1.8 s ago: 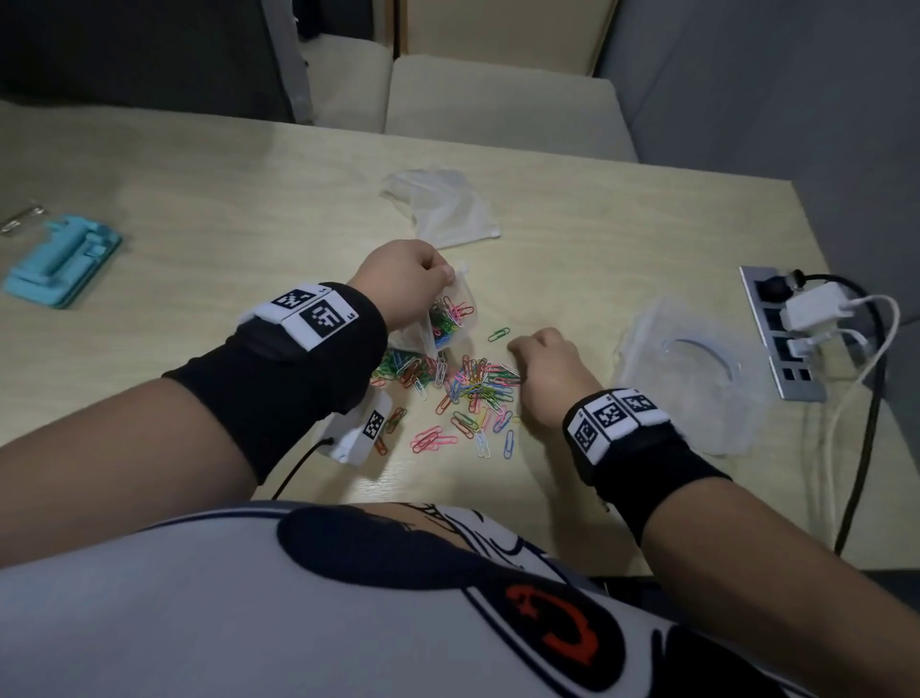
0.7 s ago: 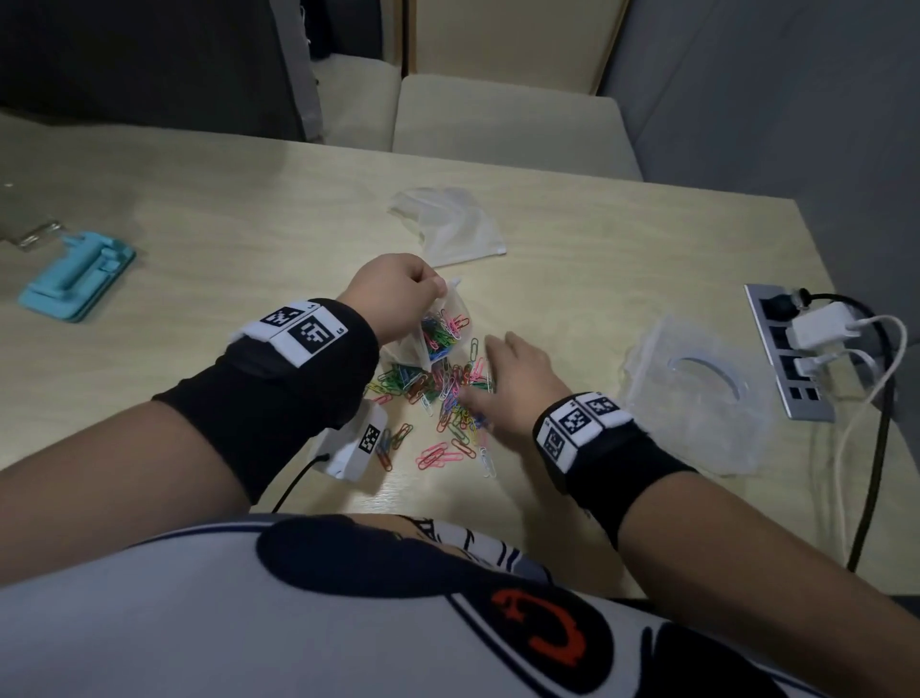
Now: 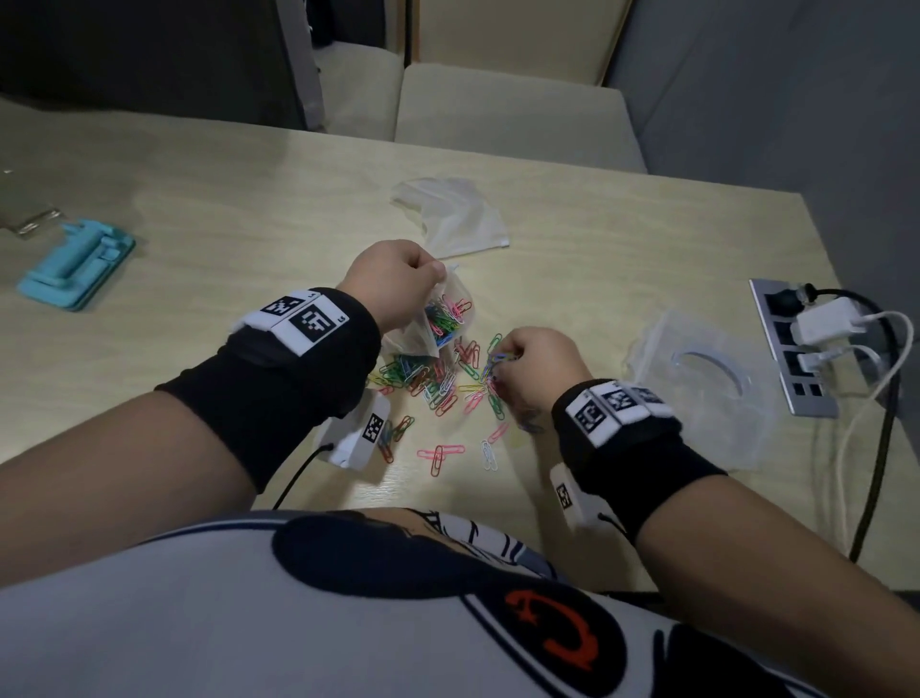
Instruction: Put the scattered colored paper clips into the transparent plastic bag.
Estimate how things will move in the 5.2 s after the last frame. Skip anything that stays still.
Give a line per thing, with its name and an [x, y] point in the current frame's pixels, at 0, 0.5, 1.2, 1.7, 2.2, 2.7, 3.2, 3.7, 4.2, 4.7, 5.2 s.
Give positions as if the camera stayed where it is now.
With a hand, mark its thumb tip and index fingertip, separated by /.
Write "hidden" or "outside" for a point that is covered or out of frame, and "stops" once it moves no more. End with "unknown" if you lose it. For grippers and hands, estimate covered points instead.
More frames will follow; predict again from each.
clear zip bag of paper clips: [436, 319] [427, 318] [389, 292] [403, 306] [401, 315] [378, 293] [379, 283] [397, 295] [418, 309] [445, 323] [451, 322]
bunch of colored paper clips: [448, 381] [450, 385] [407, 381] [461, 401] [455, 398] [455, 398] [477, 371] [474, 366] [468, 423] [475, 403] [500, 406]
left hand: [438, 260]/[441, 278] [433, 254]/[436, 275] [377, 218]/[387, 234] [414, 245]/[405, 260] [417, 254]/[419, 265] [374, 224]/[376, 231] [371, 223]/[375, 232] [396, 240]/[399, 250] [420, 262]/[422, 274] [450, 270]/[451, 283] [457, 264]/[461, 283]
right hand: [503, 364]/[492, 359] [455, 299]/[449, 295] [404, 397]/[391, 346] [468, 363]/[464, 357] [447, 287]/[450, 273] [404, 273]/[395, 267] [397, 427]/[370, 387] [409, 423]/[394, 407] [433, 381]/[434, 334] [505, 384]/[490, 376] [521, 324]/[519, 307]

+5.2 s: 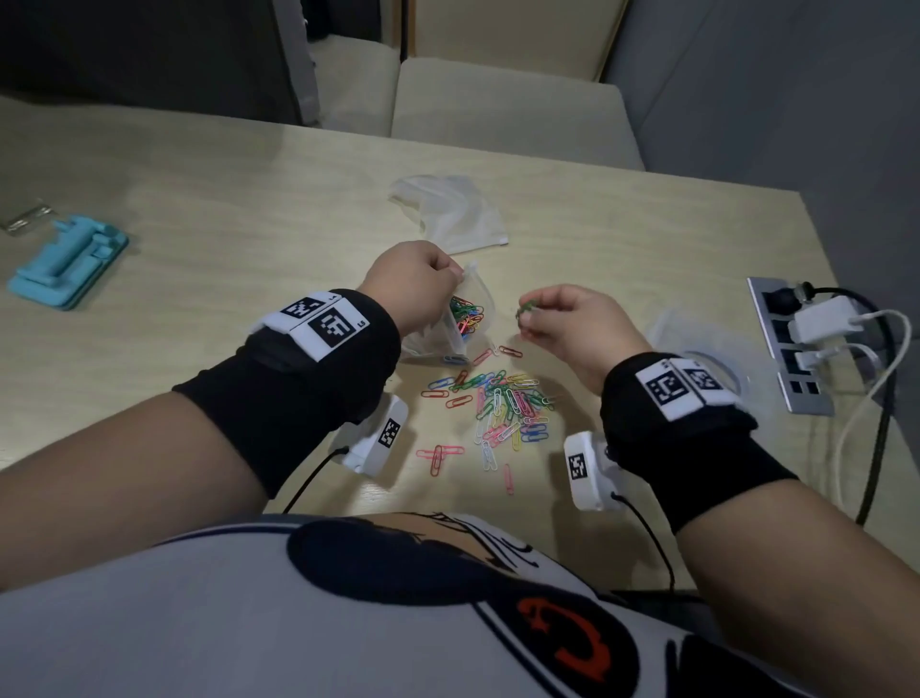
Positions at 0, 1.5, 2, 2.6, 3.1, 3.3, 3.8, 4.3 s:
clear zip bag of paper clips: [451, 321] [448, 320] [444, 315] [432, 317] [420, 298] [419, 296] [421, 298] [413, 306]
bunch of colored paper clips: [500, 406] [462, 385] [479, 386] [476, 385] [441, 388] [434, 385] [460, 400] [451, 396]
left hand: [457, 263]/[461, 282] [449, 266]/[453, 282] [444, 258]/[449, 273] [435, 256]/[440, 267] [411, 238]/[418, 249] stops
right hand: [521, 323]/[520, 306] [492, 386]/[488, 370] [517, 336]/[522, 323] [479, 265]/[461, 253] [448, 359]/[479, 347] [447, 389]/[445, 360] [494, 367]/[489, 359] [450, 262]/[432, 254]

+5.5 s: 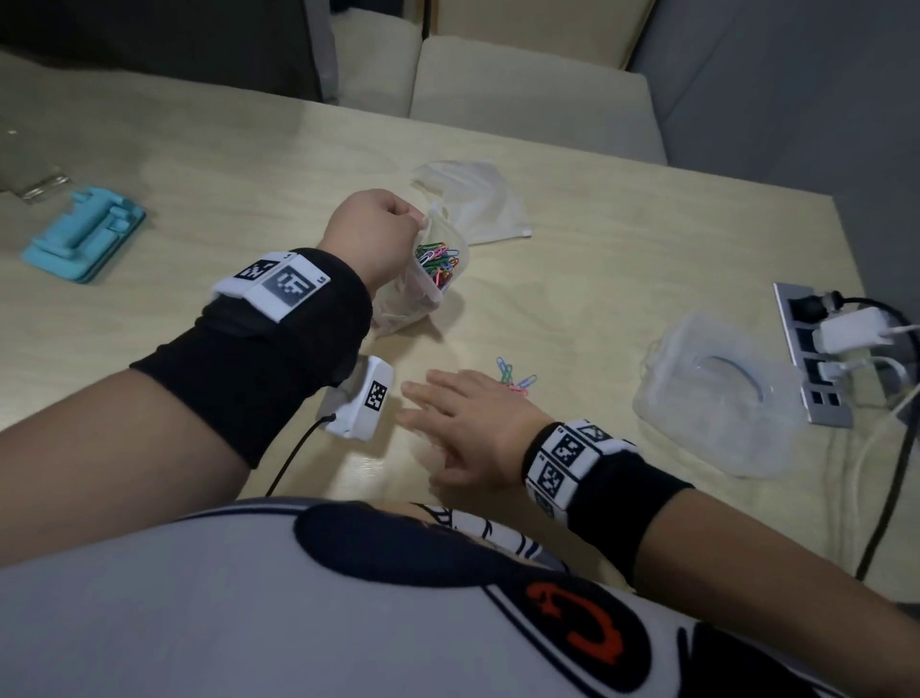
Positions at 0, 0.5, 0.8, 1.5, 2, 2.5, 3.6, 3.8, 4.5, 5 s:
clear zip bag of paper clips: [424, 279] [457, 304] [475, 315] [483, 319] [475, 307] [468, 306] [465, 310] [465, 304] [437, 289] [459, 302]
bunch of colored paper clips: [509, 380] [490, 407] [492, 405] [510, 406] [510, 406] [488, 398] [495, 395] [495, 395] [486, 401] [481, 405]
left hand: [413, 218]/[427, 226] [453, 246]/[463, 256] [476, 252]/[483, 263] [487, 259]/[494, 268] [468, 247]/[480, 256] [465, 246]/[475, 253] [464, 247]/[476, 253] [456, 241]/[467, 250] [424, 227]/[438, 235] [454, 246]/[467, 255]
right hand: [436, 469]/[406, 411] [488, 418]/[482, 369] [512, 392]/[501, 382] [534, 275]/[541, 268] [519, 385]/[551, 385] [488, 382]/[524, 361] [492, 268]/[491, 263] [513, 233]/[497, 223] [454, 436]/[436, 383] [506, 402]/[496, 403]

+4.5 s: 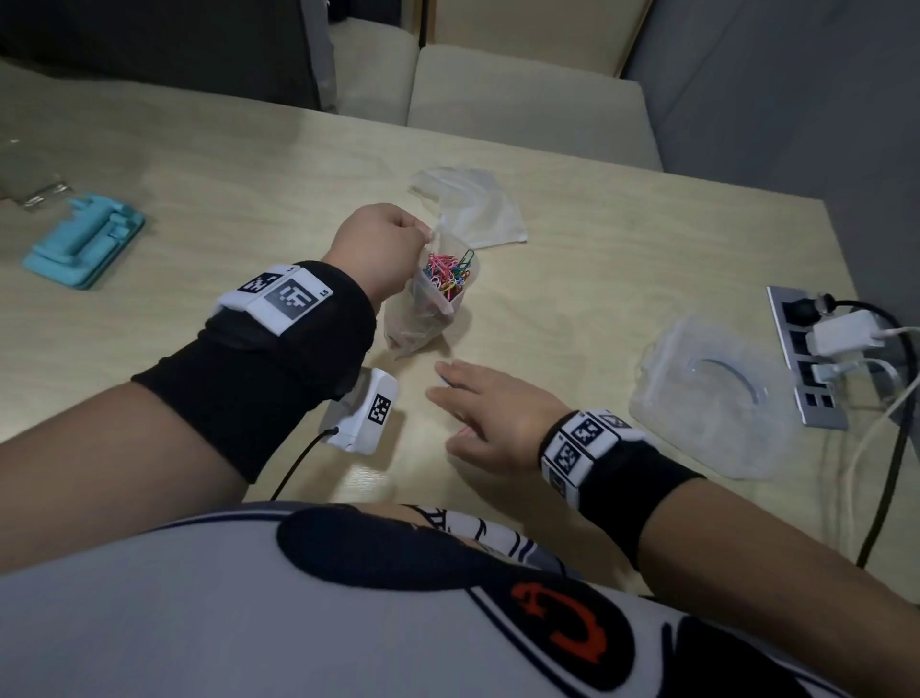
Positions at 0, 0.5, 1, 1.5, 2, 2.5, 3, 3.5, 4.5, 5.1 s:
clear zip bag of paper clips: [433, 294] [455, 306] [462, 315] [457, 309] [460, 311] [460, 313] [458, 310] [457, 312] [452, 308] [456, 314]
bunch of colored paper clips: [482, 404] [477, 408] [509, 411] [492, 409] [476, 413] [470, 411] [473, 410] [483, 411] [468, 406] [480, 416]
left hand: [420, 232]/[434, 240] [449, 251]/[462, 260] [463, 258]/[473, 270] [449, 252]/[462, 261] [453, 256]/[465, 265] [454, 254]/[464, 264] [456, 252]/[466, 263] [456, 254]/[465, 266] [448, 246]/[460, 258] [457, 256]/[465, 268]
right hand: [451, 439]/[433, 387] [503, 405]/[493, 406] [507, 292]/[494, 278] [522, 406]/[518, 384] [485, 402]/[508, 390] [493, 403]/[483, 392] [514, 383]/[510, 383] [532, 276]/[519, 262] [483, 391]/[478, 382] [489, 274]/[495, 275]

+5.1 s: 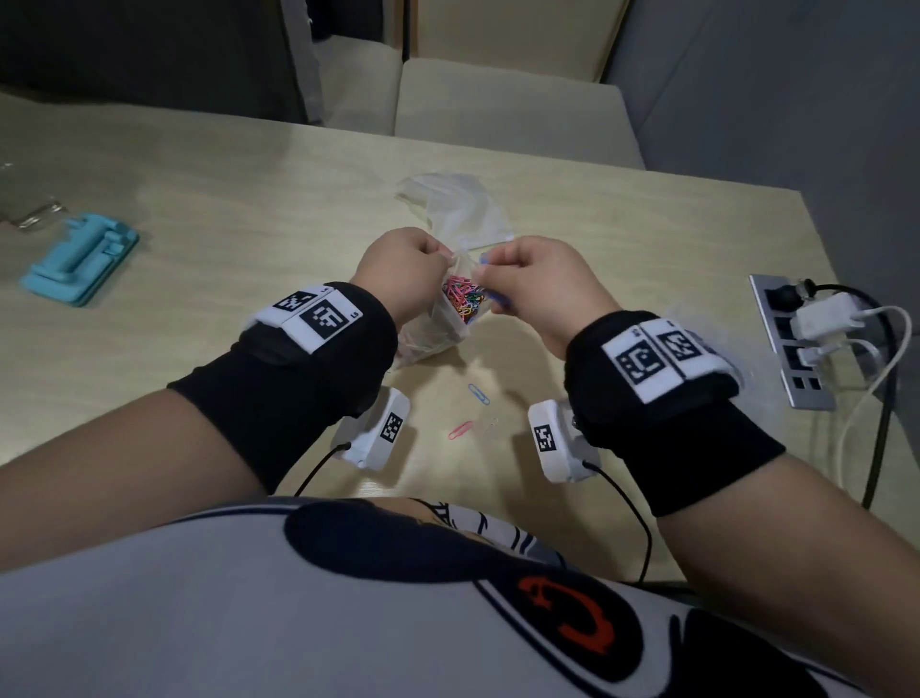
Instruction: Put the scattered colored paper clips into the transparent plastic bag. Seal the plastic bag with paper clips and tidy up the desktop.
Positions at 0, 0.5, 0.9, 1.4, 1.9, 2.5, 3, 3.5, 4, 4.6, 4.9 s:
clear zip bag of paper clips: [446, 312] [436, 300] [439, 302] [440, 304] [439, 307] [490, 351] [586, 391] [629, 407] [631, 388] [635, 402] [645, 396]
bunch of colored paper clips: [474, 412] [474, 412] [454, 416] [446, 410] [480, 412] [495, 320] hidden hidden hidden hidden hidden
left hand: [444, 256]/[452, 266] [430, 246]/[440, 252] [430, 248]/[442, 256] [430, 249]/[442, 257] [431, 249]/[442, 258] [481, 271]/[489, 282] [556, 306]/[570, 318] [555, 350]/[562, 352] [555, 312]/[552, 321] [624, 337]/[614, 321] [603, 324]/[591, 315]
right hand: [475, 271]/[481, 272] [503, 426]/[499, 397] [480, 404]/[466, 403] [466, 403]/[459, 396] [483, 409]/[498, 419] [487, 298]/[501, 310] [576, 328]/[575, 313] [626, 331]/[628, 345] [646, 336]/[643, 348] [621, 326]/[617, 338] [652, 331]/[646, 343]

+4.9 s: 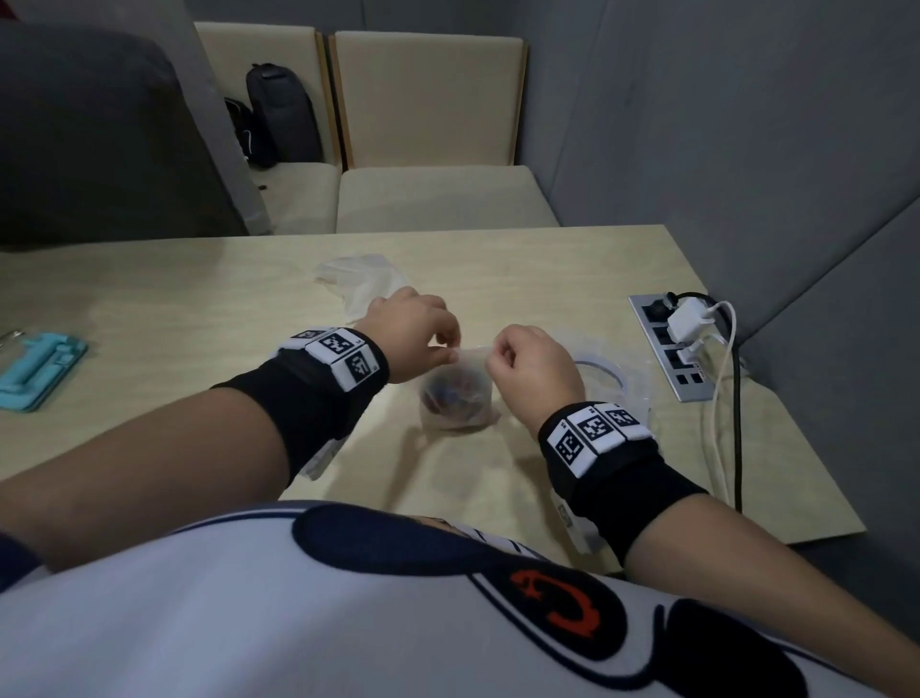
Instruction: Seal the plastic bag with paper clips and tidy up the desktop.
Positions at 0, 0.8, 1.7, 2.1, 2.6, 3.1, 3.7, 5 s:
clear zip bag of paper clips: [456, 393] [414, 338] stops
empty crumpled plastic bag: [364, 281] [364, 281] [408, 267] [441, 336] [444, 338] [442, 339] [448, 295] hidden
clear plastic box with handle: [604, 380] [604, 380] [561, 382] [558, 391] [560, 392] [555, 388] [555, 377] [567, 395]
left hand: [462, 351]/[457, 346] [365, 318]/[366, 313] [394, 296]/[408, 285] [504, 386]/[474, 391] [486, 397]/[468, 397] [482, 398]/[470, 394] [501, 355]/[480, 358] [523, 383]/[489, 378]
right hand: [499, 349]/[499, 360] [506, 327]/[514, 319] [515, 400]/[536, 372] [502, 428]/[534, 387] [493, 438]/[513, 370] [499, 436]/[498, 396] [536, 383]/[561, 353] [520, 439]/[548, 386]

